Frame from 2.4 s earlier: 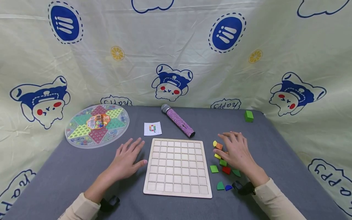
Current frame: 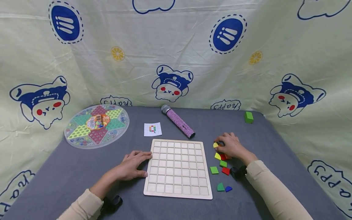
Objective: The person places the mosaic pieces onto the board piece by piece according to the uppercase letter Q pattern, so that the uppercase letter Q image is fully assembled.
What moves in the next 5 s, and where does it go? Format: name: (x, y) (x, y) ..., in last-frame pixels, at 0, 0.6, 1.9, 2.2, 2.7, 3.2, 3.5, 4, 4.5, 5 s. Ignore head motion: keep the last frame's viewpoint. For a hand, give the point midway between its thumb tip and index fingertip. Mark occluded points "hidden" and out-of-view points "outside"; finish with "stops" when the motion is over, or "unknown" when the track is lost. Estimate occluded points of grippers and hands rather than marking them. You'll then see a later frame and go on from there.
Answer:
yellow trapezoid mosaic piece: (216, 145) (216, 145) (207, 143) (200, 143) (188, 146) (179, 147) (175, 147) (172, 149) stops
right hand: (220, 145) (223, 145) (213, 144) (207, 144) (195, 146) (186, 147) (182, 147) (179, 149) stops

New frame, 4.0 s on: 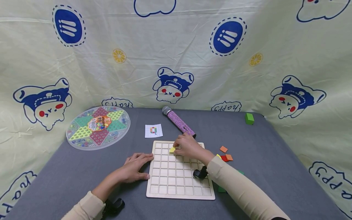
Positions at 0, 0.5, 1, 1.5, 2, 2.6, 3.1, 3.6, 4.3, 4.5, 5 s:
right hand: (180, 150) (180, 152) (180, 152) (191, 146) (209, 148) (226, 154) (229, 158) stops

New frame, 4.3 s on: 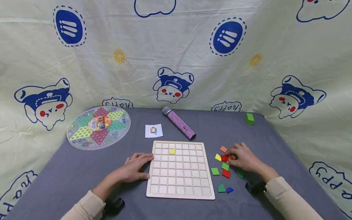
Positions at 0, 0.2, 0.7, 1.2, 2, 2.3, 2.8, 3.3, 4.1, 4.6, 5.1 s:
red square mosaic piece: (224, 158) (224, 158) (224, 157) (220, 152) (194, 149) (188, 149) (182, 151) (180, 151) stops
right hand: (231, 158) (231, 158) (231, 158) (228, 153) (202, 149) (196, 149) (189, 150) (188, 151) (188, 150) (204, 148) (218, 152)

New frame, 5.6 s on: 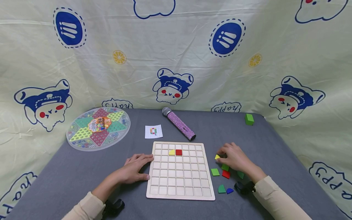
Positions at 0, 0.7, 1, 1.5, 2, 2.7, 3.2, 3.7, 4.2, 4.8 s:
yellow trapezoid mosaic piece: (218, 158) (218, 159) (217, 159) (209, 153) (194, 149) (186, 151) stops
right hand: (222, 157) (221, 159) (221, 158) (214, 154) (199, 150) (190, 151) (189, 152) (189, 152) (199, 150) (215, 161)

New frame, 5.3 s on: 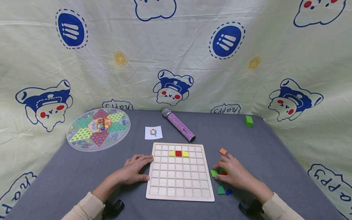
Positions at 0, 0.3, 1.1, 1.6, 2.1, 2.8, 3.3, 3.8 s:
light green square mosaic piece: (215, 173) (215, 173) (215, 174) (209, 167) (196, 162) (187, 160) stops
right hand: (220, 173) (221, 173) (222, 174) (217, 168) (205, 162) (195, 159) stops

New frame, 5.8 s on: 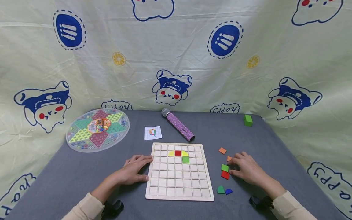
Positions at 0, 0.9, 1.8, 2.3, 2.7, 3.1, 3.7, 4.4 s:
light green square mosaic piece: (225, 168) (225, 167) (205, 162) (192, 164) (188, 167) stops
right hand: (233, 168) (232, 168) (213, 162) (200, 164) (196, 165) (195, 166) (194, 166) (213, 155)

